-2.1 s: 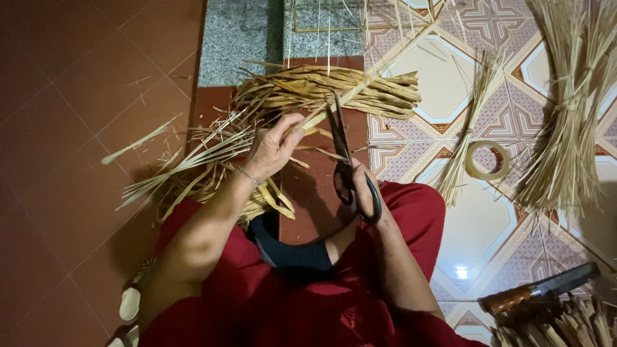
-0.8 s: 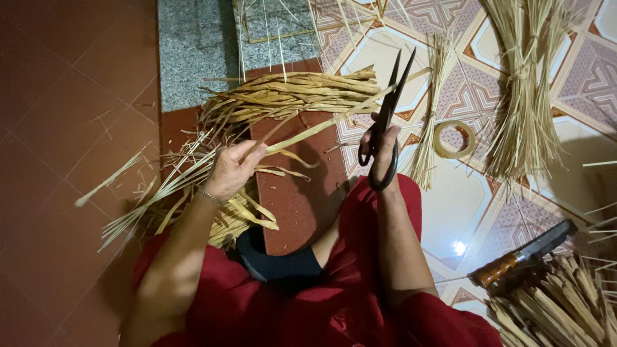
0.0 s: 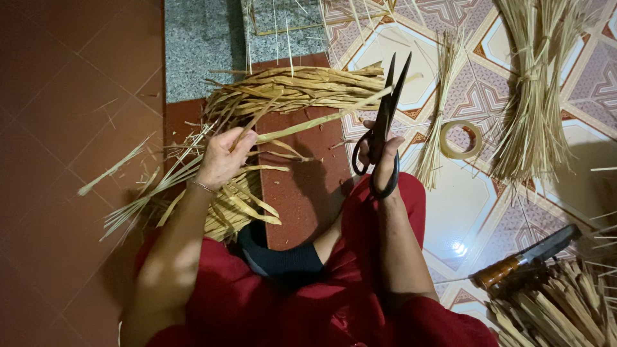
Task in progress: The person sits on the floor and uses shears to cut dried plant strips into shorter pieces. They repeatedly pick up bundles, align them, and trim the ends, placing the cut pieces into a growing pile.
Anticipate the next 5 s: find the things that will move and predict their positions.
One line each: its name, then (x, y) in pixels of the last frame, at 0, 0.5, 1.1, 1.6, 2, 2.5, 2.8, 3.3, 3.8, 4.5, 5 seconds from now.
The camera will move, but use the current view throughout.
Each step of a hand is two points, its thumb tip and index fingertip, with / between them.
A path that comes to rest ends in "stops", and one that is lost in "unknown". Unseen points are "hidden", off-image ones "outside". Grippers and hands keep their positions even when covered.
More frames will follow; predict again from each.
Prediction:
black-handled shears: (382, 129) (364, 138) (308, 173) stops
small bunch of dried plant strips: (255, 141) (225, 123) (153, 132) (159, 126) (170, 140) (242, 134) (269, 113) (294, 90) (294, 81) hidden hidden
left hand: (253, 138)/(255, 143) (234, 124)/(229, 109) (126, 97)/(145, 103) (115, 97)/(143, 107) (99, 121)/(133, 119) (205, 119)/(212, 134) (231, 103)/(236, 110) (253, 96)/(244, 92) (310, 107)/(325, 84) (239, 118)/(242, 114) (220, 188)/(218, 184)
right hand: (404, 137)/(366, 126) (364, 138)/(355, 147) (314, 185)/(318, 164) (288, 193)/(297, 183) (280, 145)/(263, 133) (332, 120)/(326, 121) (348, 102)/(344, 106) (347, 79)/(340, 84) (346, 74)/(341, 91) (340, 86)/(336, 89) (330, 110)/(330, 114)

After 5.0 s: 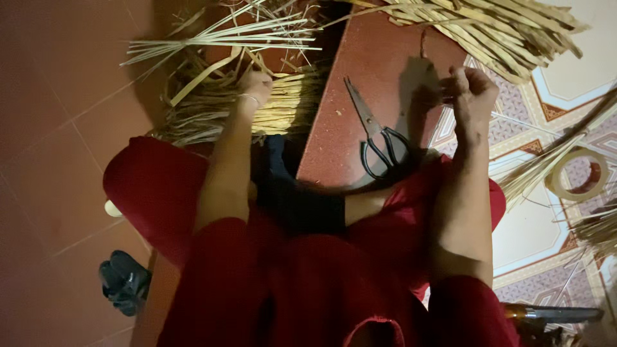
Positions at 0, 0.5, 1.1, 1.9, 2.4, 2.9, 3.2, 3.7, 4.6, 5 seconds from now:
small bunch of dried plant strips: hidden hidden hidden (330, 59) (393, 100) (402, 99) (404, 100) (408, 103) (391, 56) (385, 42)
left hand: (268, 84)/(267, 77) (275, 94)/(268, 84) (277, 111)/(274, 88) (342, 66)/(340, 57) (414, 94)/(418, 89) (428, 90)/(427, 82) (426, 90)/(422, 85) (424, 116)/(423, 104) (421, 51)/(417, 48) (412, 40)/(408, 36)
right hand: (458, 69)/(451, 72) (455, 74)/(451, 76) (445, 83)/(442, 87) (396, 96)/(398, 84) (443, 94)/(437, 92) (447, 95)/(441, 90) (452, 93)/(443, 92) (462, 89)/(458, 87) (379, 153)/(384, 143) (382, 141)/(394, 123)

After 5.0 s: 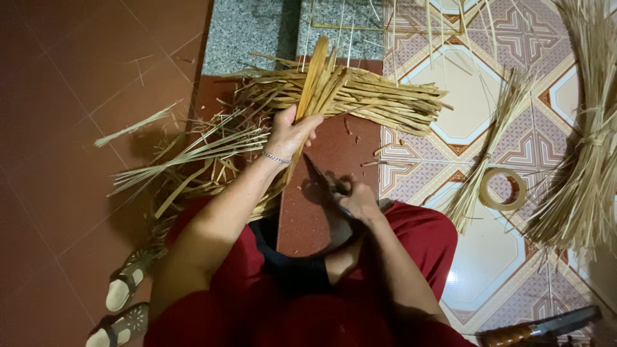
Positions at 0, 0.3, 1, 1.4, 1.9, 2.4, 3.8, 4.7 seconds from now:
black-handled shears: (330, 185) (354, 154) (364, 156) (366, 155) (361, 157) (359, 159) (358, 157) (353, 160)
small bunch of dried plant strips: (303, 123) (309, 129) (320, 146) stops
left hand: (320, 118)/(317, 116) (327, 124)/(322, 122) (337, 147)/(332, 141) (339, 149)/(335, 144) (339, 150)/(333, 147) (333, 140)/(328, 134) (335, 146)/(328, 143) (330, 135)/(327, 136)
right hand: (336, 193)/(341, 177) (357, 163)/(350, 154) (376, 166)/(354, 141) (379, 166)/(353, 145) (371, 158)/(345, 161) (368, 169)/(345, 153) (364, 165)/(345, 145) (364, 165)/(339, 153)

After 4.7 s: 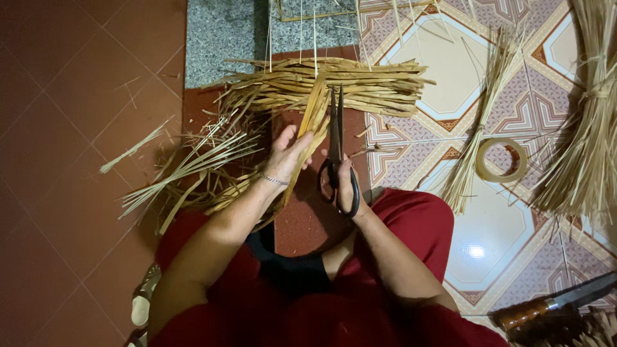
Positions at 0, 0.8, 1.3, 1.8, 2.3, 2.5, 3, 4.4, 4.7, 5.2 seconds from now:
black-handled shears: (336, 156) (346, 149) (346, 149) (345, 148) (346, 148) (364, 145) (340, 159) (291, 238) (309, 221) (326, 209)
small bunch of dried plant strips: (302, 147) (304, 149) (301, 146) (299, 147) (301, 146) (301, 149) (298, 145) (293, 169) (299, 170) (301, 173)
left hand: (311, 134)/(310, 135) (317, 143)/(314, 147) (314, 142)/(312, 142) (312, 142)/(311, 144) (313, 138)/(312, 142) (313, 141)/(312, 144) (309, 134)/(308, 135) (299, 150)/(305, 151) (305, 157)/(308, 156) (310, 163)/(312, 162)
right hand: (348, 160)/(324, 150) (353, 157)/(332, 148) (356, 155)/(334, 142) (349, 154)/(338, 144) (357, 152)/(335, 153) (381, 143)/(351, 140) (355, 164)/(330, 147) (342, 222)/(335, 172) (346, 211)/(345, 164) (356, 202)/(349, 171)

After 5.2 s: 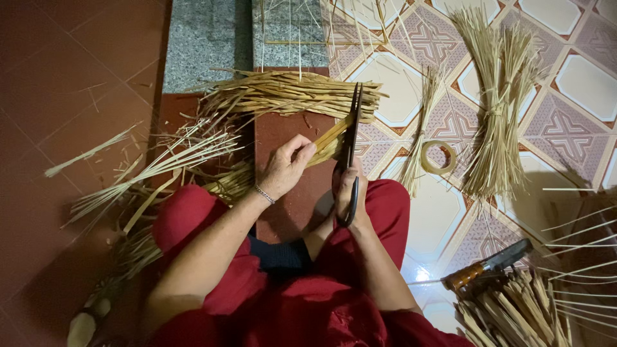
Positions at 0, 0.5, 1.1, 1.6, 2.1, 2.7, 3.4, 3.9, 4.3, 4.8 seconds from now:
black-handled shears: (349, 156) (382, 151) (297, 179) stops
small bunch of dried plant strips: (304, 156) (292, 150) (273, 130) (277, 139) (294, 149) (294, 145) (326, 115) (252, 120) (236, 115) (208, 118)
left hand: (313, 146)/(311, 149) (301, 134)/(300, 139) (285, 128)/(286, 126) (290, 133)/(294, 130) (303, 154)/(302, 148) (299, 141)/(292, 101) (270, 144)/(268, 143) (194, 87)/(205, 83) (188, 80)/(195, 73) (158, 72)/(161, 61)
right hand: (353, 171)/(339, 157) (394, 153)/(364, 148) (303, 188)/(308, 171) (317, 171)/(322, 161) (308, 101)/(301, 92) (300, 132)/(305, 123) (374, 98)/(364, 104) (375, 145)/(366, 145) (348, 165)/(340, 166) (323, 180)/(313, 181)

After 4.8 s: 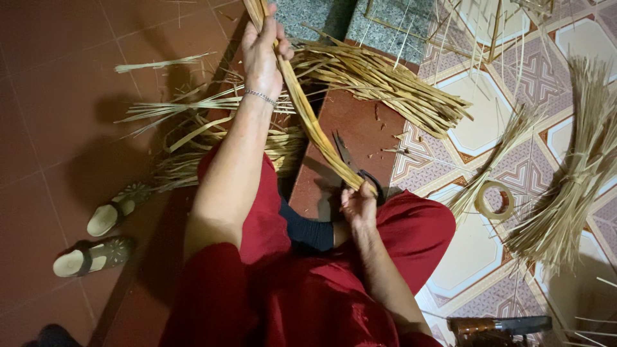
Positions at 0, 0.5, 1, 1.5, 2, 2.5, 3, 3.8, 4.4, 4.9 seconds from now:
black-handled shears: (351, 169) (356, 174) (354, 179) (374, 172) (437, 164) (438, 173) (410, 171) (439, 174) (452, 163) (473, 178)
small bunch of dried plant strips: (289, 79) (279, 62) (276, 67) (310, 86) (322, 102) (321, 101) (319, 106) (316, 113) (316, 129) (326, 115)
left hand: (269, 16)/(275, 6) (283, 3)/outside (311, 25)/(309, 25) (337, 80)/(339, 77) (342, 110)/(343, 108) (344, 93)/(344, 101) (341, 100)/(341, 105) (332, 110)/(332, 114) (330, 133)/(327, 140) (341, 111)/(346, 115)
right hand: (368, 180)/(358, 177) (357, 182)/(366, 177) (353, 195)/(369, 182) (366, 180)/(367, 167) (437, 184)/(409, 149) (428, 183)/(403, 164) (420, 183)/(378, 153) (426, 186)/(398, 155) (436, 177)/(414, 146) (453, 192)/(435, 157)

